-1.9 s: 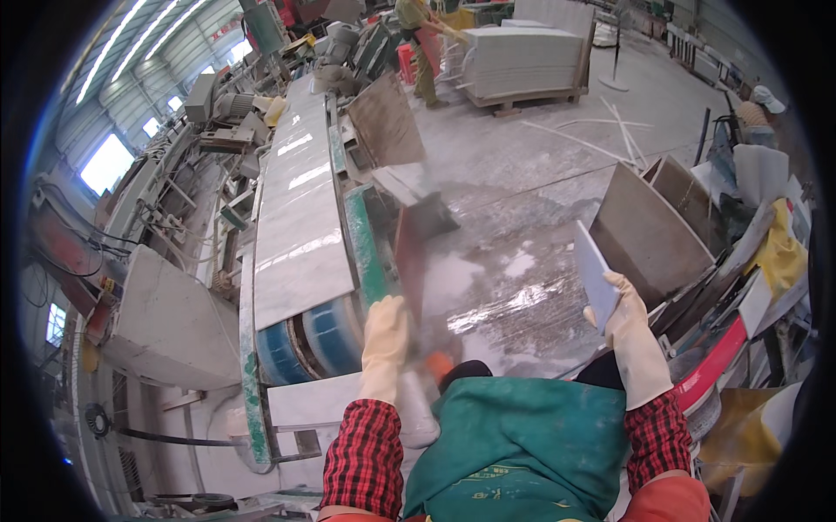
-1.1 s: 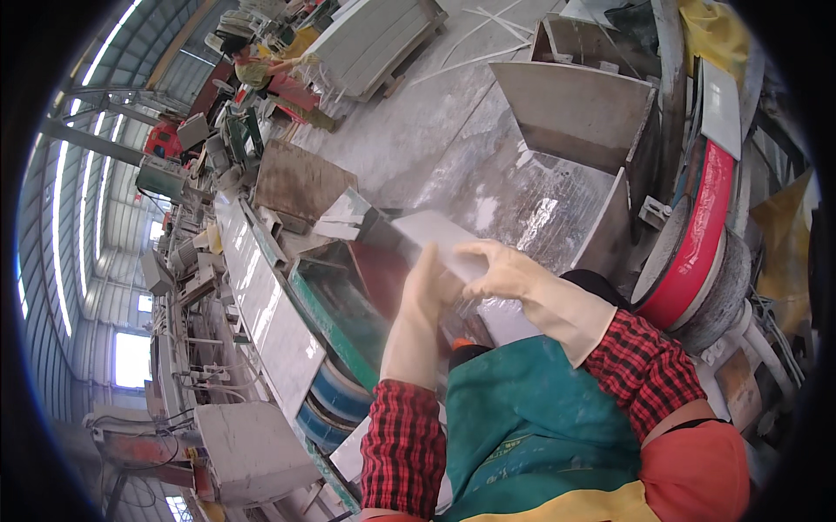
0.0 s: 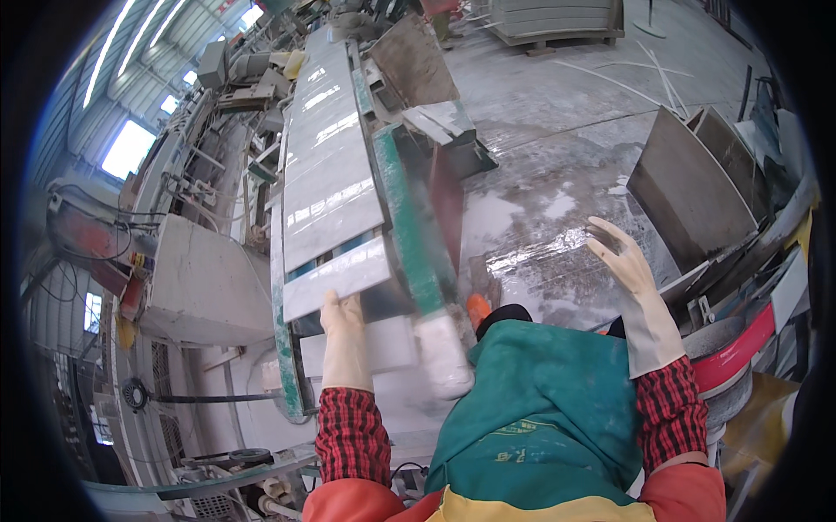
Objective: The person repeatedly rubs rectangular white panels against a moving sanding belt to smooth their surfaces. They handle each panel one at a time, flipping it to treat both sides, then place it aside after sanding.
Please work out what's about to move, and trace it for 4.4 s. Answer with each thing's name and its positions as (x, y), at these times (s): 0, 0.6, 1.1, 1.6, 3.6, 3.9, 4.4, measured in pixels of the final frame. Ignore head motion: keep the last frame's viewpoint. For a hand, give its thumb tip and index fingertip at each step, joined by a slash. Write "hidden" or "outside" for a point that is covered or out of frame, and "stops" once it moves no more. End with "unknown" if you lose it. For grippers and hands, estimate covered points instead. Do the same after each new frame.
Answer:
white rectangular panel: (337, 278) (337, 264) (337, 261) (341, 255) (329, 237) stops
white rectangular panel: (789, 287) (789, 287) (789, 287) (789, 287) (779, 307) (776, 306) (772, 315)
left hand: (326, 289)/(334, 281) (331, 272)/(332, 267) (330, 265)/(345, 277) (332, 268)/(344, 291) (437, 255)/(428, 232) stops
right hand: (590, 244)/(592, 221) (594, 242)/(594, 221) (592, 243)/(593, 222) (602, 241)/(603, 222) (755, 310)/(768, 306) (753, 309)/(766, 307) (744, 313)/(756, 313)

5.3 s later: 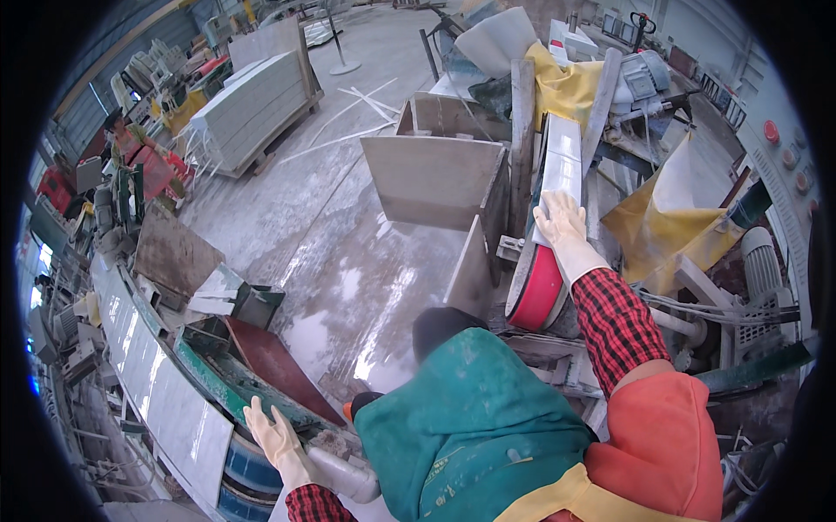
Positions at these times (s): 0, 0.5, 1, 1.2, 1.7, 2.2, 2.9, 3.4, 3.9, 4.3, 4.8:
white rectangular panel: (558, 200) (555, 213) (561, 232) (562, 230) (557, 220) (552, 197) (322, 318) (281, 329) (226, 475) (231, 467) (230, 466)
left hand: (272, 412)/(255, 400) (271, 416)/(254, 404) (271, 420)/(253, 407) (273, 417)/(255, 405) (280, 405)/(259, 396) (284, 400)/(264, 393) (311, 329)/(323, 323) (286, 343)/(284, 332) (228, 494)/(225, 488) (235, 486)/(235, 483) (232, 482)/(231, 479)
right hand: (538, 213)/(546, 196) (544, 189)/(554, 172) (551, 170)/(565, 151) (551, 175)/(568, 157) (543, 226)/(567, 203) (550, 193)/(563, 173) (377, 334)/(349, 289) (355, 337)/(323, 292) (352, 314)/(332, 270) (357, 312)/(337, 270) (365, 304)/(346, 263)

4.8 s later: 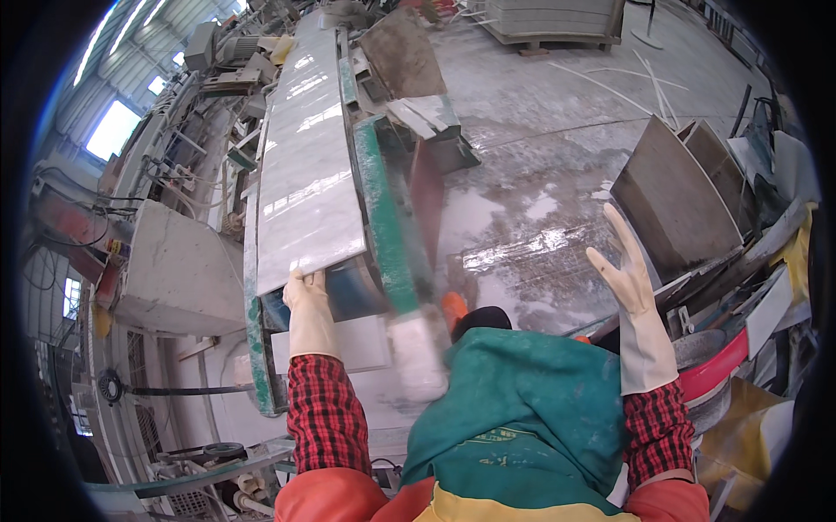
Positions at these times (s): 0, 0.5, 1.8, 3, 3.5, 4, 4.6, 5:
white rectangular panel: (311, 254) (309, 256) (304, 247) (306, 237) stops
white rectangular panel: (768, 313) (768, 313) (768, 313) (753, 331) (762, 317) (658, 208) (575, 206) (519, 198)
left hand: (299, 269)/(298, 265) (298, 267)/(296, 264) (299, 253)/(302, 264) (421, 249)/(413, 222) (425, 248)/(414, 225) (420, 249)/(410, 225) (491, 211)/(481, 200) (487, 201)/(480, 191)
right hand: (592, 255)/(609, 208) (588, 255)/(603, 208) (697, 261)/(711, 236) (728, 335)/(748, 334) (755, 320)/(757, 313) (671, 229)/(669, 215) (570, 260)/(578, 224) (570, 257)/(588, 210)

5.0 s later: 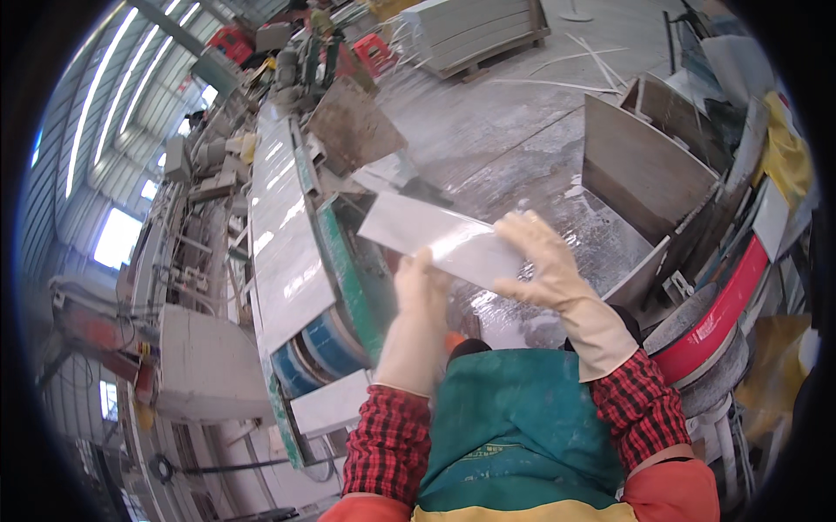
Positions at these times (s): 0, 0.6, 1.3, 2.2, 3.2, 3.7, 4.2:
white rectangular panel: (441, 240) (318, 347) (315, 339) (302, 323) stops
white rectangular panel: (772, 219) (772, 219) (772, 219) (772, 219) (763, 240) (763, 247) (760, 252)
left hand: (425, 249)/(422, 240) (310, 363)/(313, 358) (308, 348)/(313, 344) (363, 317)/(353, 304) (388, 310)/(377, 291) stops
right hand: (506, 277)/(508, 228) (514, 253)/(520, 215) (520, 251)/(524, 217) (660, 222)/(673, 196) (744, 237)/(754, 234) (744, 245)/(753, 237) (742, 249)/(751, 241)

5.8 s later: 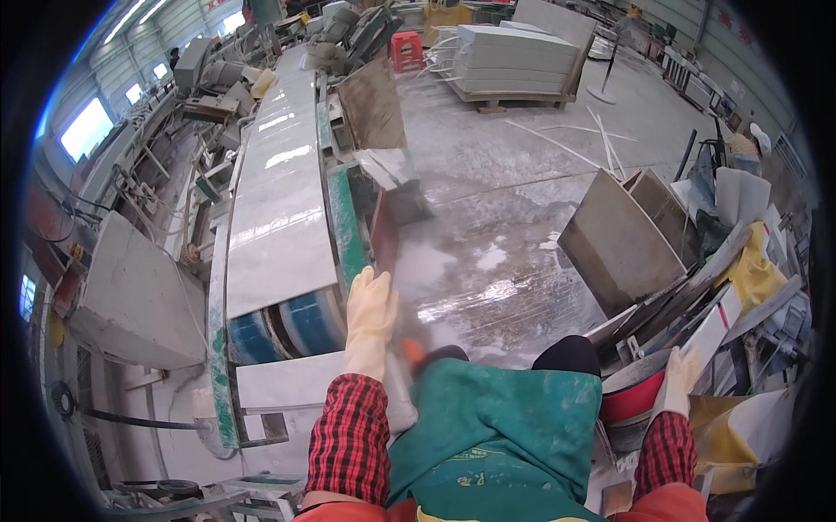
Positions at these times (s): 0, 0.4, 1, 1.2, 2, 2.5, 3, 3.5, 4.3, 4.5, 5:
white rectangular panel: (704, 341) (698, 340) (637, 251) (572, 278) (499, 253) (411, 247) (282, 320) (283, 310) (281, 304) (283, 293) (283, 293)
left hand: (394, 295)/(386, 275) (396, 293)/(391, 279) (392, 293)/(386, 278) (390, 294)/(384, 276) (492, 268)/(490, 257) (392, 251)/(396, 242) (268, 333)/(272, 327) (268, 321)/(274, 317) (259, 323)/(264, 326) (340, 295)/(329, 277) (389, 289)/(386, 265)
right hand: (681, 346)/(700, 339) (676, 356)/(697, 352) (655, 251)/(644, 255) (579, 276)/(577, 278) (533, 317)/(525, 276) (528, 282)/(552, 233) (535, 277)/(547, 243) (544, 279)/(554, 248) (641, 276)/(652, 258) (700, 319)/(711, 316) (705, 322)/(709, 326)

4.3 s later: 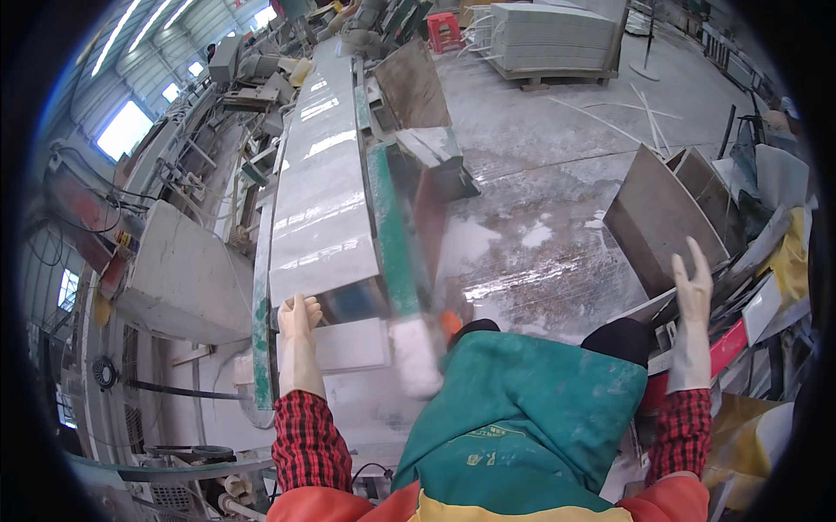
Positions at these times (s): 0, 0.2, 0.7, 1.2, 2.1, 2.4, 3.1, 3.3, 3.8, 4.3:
white rectangular panel: (762, 308) (760, 309) (761, 310) (755, 319) (755, 320) (755, 320) (751, 324) (749, 324) stops
left hand: (302, 289)/(307, 292) (379, 262)/(370, 245) (428, 259)/(425, 235) (420, 257)/(415, 233) (422, 257)/(417, 234) (423, 256)/(418, 234) (424, 256)/(420, 234) stops
right hand: (680, 258)/(692, 240) (739, 314)/(750, 312) (744, 317)/(749, 323) (740, 321)/(751, 319) (736, 328)/(746, 321) (734, 329)/(745, 322) (730, 332)/(742, 326) (728, 333)/(740, 326) (727, 334)/(736, 327) (724, 335)/(733, 330)

